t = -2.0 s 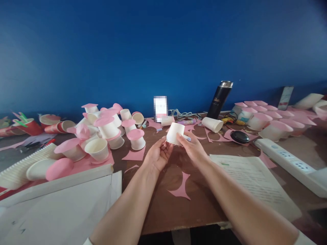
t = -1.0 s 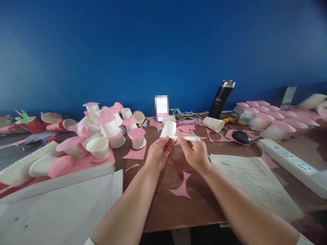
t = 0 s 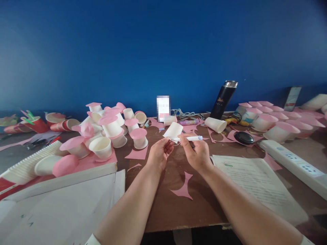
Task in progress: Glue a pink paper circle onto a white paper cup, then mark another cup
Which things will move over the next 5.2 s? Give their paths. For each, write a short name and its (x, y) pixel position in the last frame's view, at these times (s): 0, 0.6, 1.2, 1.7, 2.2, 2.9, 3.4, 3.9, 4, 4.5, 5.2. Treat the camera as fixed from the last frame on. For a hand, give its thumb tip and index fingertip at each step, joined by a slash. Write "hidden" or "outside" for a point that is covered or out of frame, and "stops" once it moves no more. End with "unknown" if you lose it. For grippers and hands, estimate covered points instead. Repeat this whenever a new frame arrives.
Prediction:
white paper cup: (173, 132) (173, 132) (172, 133) (172, 132) (166, 133) (158, 132) (165, 131) (173, 132) stops
white and lilac marker pen: (190, 138) (192, 139) (192, 138) (193, 136) (195, 132) (198, 131) (201, 130) (202, 129) (203, 129) (204, 128) (199, 133)
left hand: (167, 138)/(169, 138) (166, 137)/(167, 139) (166, 138)/(167, 139) (166, 137)/(167, 139) (162, 138)/(163, 138) (159, 138)/(159, 137) (163, 137)/(163, 138) (169, 140)/(169, 140) (169, 141)/(169, 141) (174, 142)/(175, 146) (169, 140)/(168, 141)
right hand: (183, 137)/(179, 138) (183, 138)/(180, 136) (183, 137)/(180, 136) (185, 135)/(182, 135) (194, 125)/(189, 132) (194, 126)/(194, 132) (195, 126)/(195, 132) (199, 124)/(197, 132) (200, 124)/(197, 131) (200, 125)/(195, 126) (193, 131)/(187, 128)

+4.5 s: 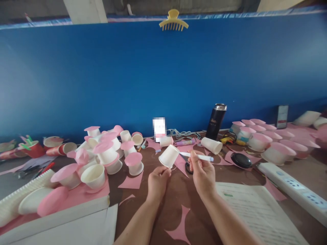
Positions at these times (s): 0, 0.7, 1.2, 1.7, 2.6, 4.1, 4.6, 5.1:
white paper cup: (169, 157) (170, 159) (171, 159) (170, 160) (170, 159) (170, 161) (169, 156) (179, 162)
white and lilac marker pen: (198, 157) (193, 162) (188, 162) (189, 163) (189, 164) (188, 165) (195, 160) (196, 161)
left hand: (170, 169)/(171, 172) (165, 166)/(163, 167) (168, 166)/(165, 168) (169, 166)/(166, 169) (169, 166)/(168, 169) (170, 171)/(173, 176) (171, 169)/(172, 173) (182, 175)/(182, 171)
right hand: (192, 153)/(189, 153) (186, 161)/(181, 156) (183, 162)/(178, 156) (182, 162)/(178, 158) (182, 163)/(178, 160) (181, 163)/(177, 158) (188, 154)/(186, 153) (189, 153)/(183, 154)

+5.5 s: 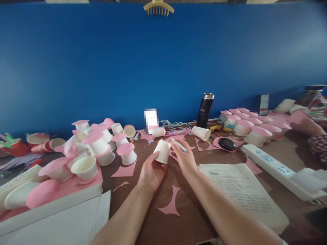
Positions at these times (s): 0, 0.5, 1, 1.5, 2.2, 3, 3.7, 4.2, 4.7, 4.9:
white paper cup: (162, 151) (157, 150) (156, 150) (156, 150) (155, 150) (156, 150) (155, 150) (154, 149) (157, 149) (158, 149)
white and lilac marker pen: (179, 146) (177, 148) (173, 151) (173, 151) (174, 151) (175, 150) (174, 150) (174, 151) (180, 147) (179, 147)
left hand: (159, 151)/(161, 148) (154, 151)/(154, 149) (155, 151)/(154, 150) (155, 151)/(154, 150) (156, 151)/(155, 150) (156, 151)/(155, 151) (161, 153)/(161, 152) (161, 153)/(162, 149) (162, 153)/(162, 150) (163, 154)/(163, 153)
right hand: (174, 141)/(174, 140) (169, 149)/(166, 145) (166, 151)/(162, 147) (167, 150)/(163, 146) (166, 151)/(163, 148) (167, 150)/(164, 145) (166, 151)/(163, 147) (166, 152)/(163, 148) (172, 147)/(170, 145) (170, 149)/(168, 146)

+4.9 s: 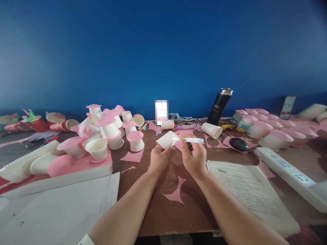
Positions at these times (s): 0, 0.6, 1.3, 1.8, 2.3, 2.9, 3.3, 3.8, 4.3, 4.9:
white paper cup: (168, 140) (166, 140) (167, 140) (166, 141) (168, 142) (169, 142) (169, 142) (169, 142) (169, 141) (175, 145)
left hand: (173, 145)/(172, 144) (172, 145)/(172, 144) (172, 144)/(172, 141) (171, 143)/(170, 142) (163, 140)/(161, 141) (166, 143)/(164, 142) (167, 143)/(165, 141) (167, 144)/(166, 142) (165, 143)/(163, 142) (176, 146)/(176, 142)
right hand: (181, 140)/(180, 137) (180, 141)/(178, 139) (180, 141)/(177, 139) (180, 141)/(178, 139) (183, 139)/(181, 137) (181, 141)/(179, 138) (182, 140)/(179, 136) (184, 139)/(182, 136) (188, 134)/(187, 132) (185, 134)/(184, 133)

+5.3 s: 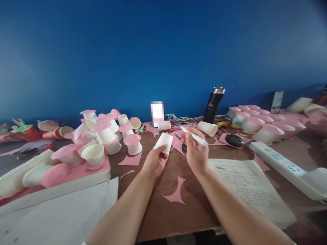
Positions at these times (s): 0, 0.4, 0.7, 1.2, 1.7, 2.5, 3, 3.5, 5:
white and lilac marker pen: (195, 137) (185, 143) (184, 143) (184, 143) (183, 144) (185, 142) (183, 144) (187, 141) (185, 142)
left hand: (166, 146)/(163, 143) (167, 146)/(163, 142) (166, 146)/(162, 142) (164, 144)/(161, 142) (165, 145)/(162, 142) (162, 145)/(161, 143) (163, 145)/(161, 143) (161, 144)/(160, 141) (159, 143)/(159, 142)
right hand: (188, 134)/(186, 129) (176, 142)/(173, 138) (176, 141)/(173, 138) (176, 141)/(173, 138) (175, 142)/(172, 138) (176, 142)/(172, 141) (174, 143)/(170, 141) (178, 140)/(175, 138) (176, 141)/(173, 140)

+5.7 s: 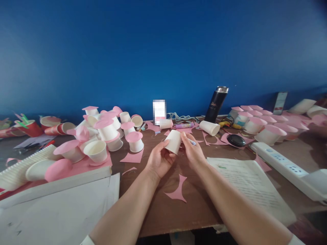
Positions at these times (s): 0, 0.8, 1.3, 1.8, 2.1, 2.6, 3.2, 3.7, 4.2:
white paper cup: (173, 142) (167, 137) (167, 138) (167, 137) (166, 138) (172, 142) (179, 148) stops
white and lilac marker pen: (191, 141) (187, 149) (190, 146) (191, 145) (189, 139) (188, 140) (194, 137) (194, 139) (191, 140)
left hand: (169, 141)/(171, 139) (172, 143)/(170, 141) (172, 143)/(170, 142) (172, 144)/(169, 143) (171, 145)/(170, 148) (177, 150)/(175, 153) (160, 139)/(162, 145) (161, 137)/(161, 133) (164, 136)/(163, 137)
right hand: (184, 134)/(178, 134) (179, 142)/(173, 139) (179, 140)/(174, 142) (182, 138)/(178, 139) (184, 136)/(183, 129) (182, 136)/(180, 130) (188, 133)/(187, 128) (189, 135)/(186, 128) (187, 136)/(183, 128)

